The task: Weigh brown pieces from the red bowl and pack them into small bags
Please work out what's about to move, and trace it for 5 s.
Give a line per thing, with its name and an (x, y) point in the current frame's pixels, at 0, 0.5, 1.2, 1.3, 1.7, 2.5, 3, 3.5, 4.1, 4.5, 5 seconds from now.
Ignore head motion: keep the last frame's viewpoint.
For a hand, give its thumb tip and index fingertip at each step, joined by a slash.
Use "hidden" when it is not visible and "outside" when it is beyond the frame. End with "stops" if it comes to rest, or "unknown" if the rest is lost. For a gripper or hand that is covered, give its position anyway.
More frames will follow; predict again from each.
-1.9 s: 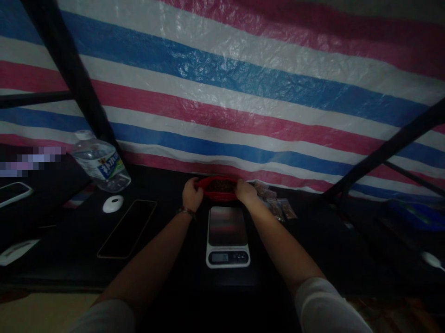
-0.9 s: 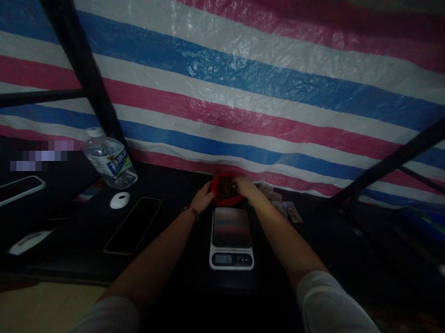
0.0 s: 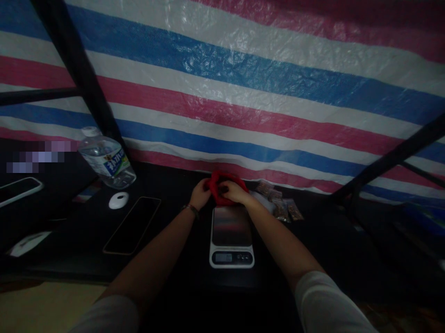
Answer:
small clear cup: hidden hidden (226, 187) (227, 187) (228, 188) (232, 190) (242, 192) (250, 206) (247, 217) stops
left hand: (214, 188)/(212, 180) (217, 202)/(218, 187) (218, 192)/(218, 181) (218, 194)/(219, 186) (217, 189)/(219, 187) (216, 194)/(215, 194) (218, 193)/(214, 194) (207, 194)/(207, 195) (227, 185)/(229, 184) (223, 202)/(232, 207) (224, 206)/(229, 210)
right hand: (221, 195)/(216, 189) (231, 197)/(228, 199) (225, 193)/(222, 186) (224, 194)/(222, 186) (225, 194)/(221, 188) (227, 195)/(226, 188) (234, 196)/(235, 188) (240, 213)/(239, 202) (248, 207)/(244, 203) (242, 200)/(236, 203) (236, 197)/(231, 204)

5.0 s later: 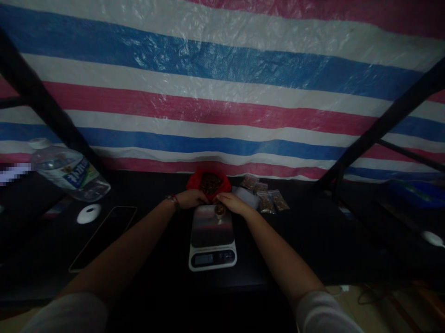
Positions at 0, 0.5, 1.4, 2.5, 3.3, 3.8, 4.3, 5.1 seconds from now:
left hand: (205, 206)/(211, 210) (205, 209)/(210, 201) (206, 187)/(207, 188) (197, 195)/(200, 189) (205, 195)/(212, 189) (211, 191)/(210, 194) (217, 182)/(212, 179) (214, 193)/(211, 187)
right hand: (216, 195)/(213, 203) (226, 196)/(222, 202) (228, 205)/(223, 209) (227, 211)/(224, 213) (229, 206)/(227, 210) (235, 194)/(232, 199) (236, 199)/(231, 198) (236, 199)/(231, 198)

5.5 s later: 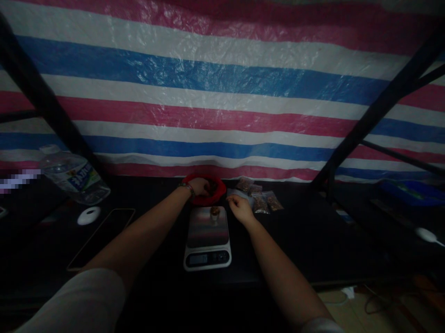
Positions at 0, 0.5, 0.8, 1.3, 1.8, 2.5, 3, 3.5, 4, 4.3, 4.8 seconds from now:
left hand: (208, 196)/(210, 192) (205, 194)/(208, 191) (206, 196)/(209, 193) (208, 225)/(210, 220) (200, 215)/(207, 210) unknown

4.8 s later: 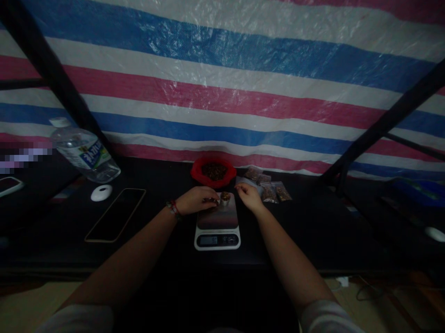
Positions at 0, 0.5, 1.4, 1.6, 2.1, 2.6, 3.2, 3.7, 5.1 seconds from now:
small clear plastic bag: hidden hidden hidden (242, 184) (246, 173) (206, 178) (198, 181) stops
left hand: (217, 206)/(220, 204) (213, 201)/(215, 201) (215, 200)/(219, 189) (212, 195)/(216, 189) (206, 185)/(209, 183) (201, 181)/(203, 180) (198, 178)/(199, 179) (200, 180)/(202, 182) (206, 188)/(204, 165)
right hand: (238, 188)/(233, 188) (245, 186)/(241, 181) (242, 191)/(239, 188) (242, 190)/(239, 190) (254, 176)/(251, 175) (208, 171)/(203, 170) (197, 184)/(195, 180) (202, 178)/(202, 180) (202, 182)/(200, 177)

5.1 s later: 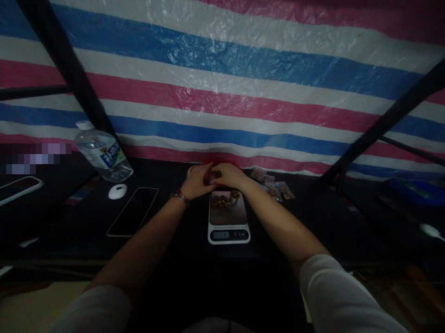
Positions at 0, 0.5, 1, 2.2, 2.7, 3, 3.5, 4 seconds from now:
small clear plastic bag: (209, 177) (197, 175) (200, 178) (199, 178) (201, 179) (212, 183) (214, 183) (221, 180)
left hand: (217, 186)/(215, 166) (205, 180)/(202, 167) (207, 183)/(205, 171) (207, 183)/(205, 173) (209, 183)/(207, 171) (218, 190)/(217, 173) (220, 191)/(217, 172) (212, 179)/(210, 170)
right hand: (213, 181)/(211, 177) (223, 178)/(218, 175) (222, 176)/(219, 176) (227, 211)/(221, 207) (237, 195)/(229, 192) (219, 184)/(215, 187) (217, 183)/(212, 183) (231, 188)/(229, 177)

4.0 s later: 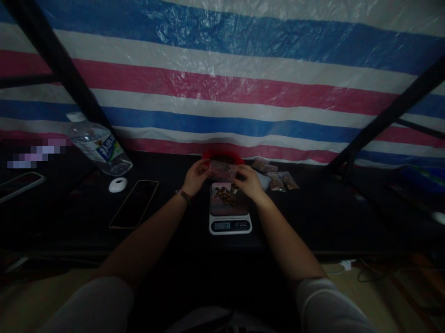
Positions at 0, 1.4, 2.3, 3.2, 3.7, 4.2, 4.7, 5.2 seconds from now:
small clear cup: hidden hidden (239, 184) (233, 180) (233, 179) (244, 175) (248, 175) (246, 179)
small clear plastic bag: (220, 171) (219, 183) (210, 176) (221, 183) (222, 182) (212, 175) stops
left hand: (212, 170)/(210, 161) (224, 190)/(224, 169) (218, 180)/(216, 167) (226, 192)/(226, 172) (226, 193)/(226, 174) (219, 181)/(217, 165) (215, 177)/(212, 163) (216, 177)/(214, 164)
right hand: (231, 178)/(229, 168) (226, 178)/(221, 173) (235, 192)/(233, 182) (229, 186)/(229, 173) (229, 183)/(227, 170) (242, 179)/(241, 167) (245, 178)/(241, 169) (216, 196)/(213, 196)

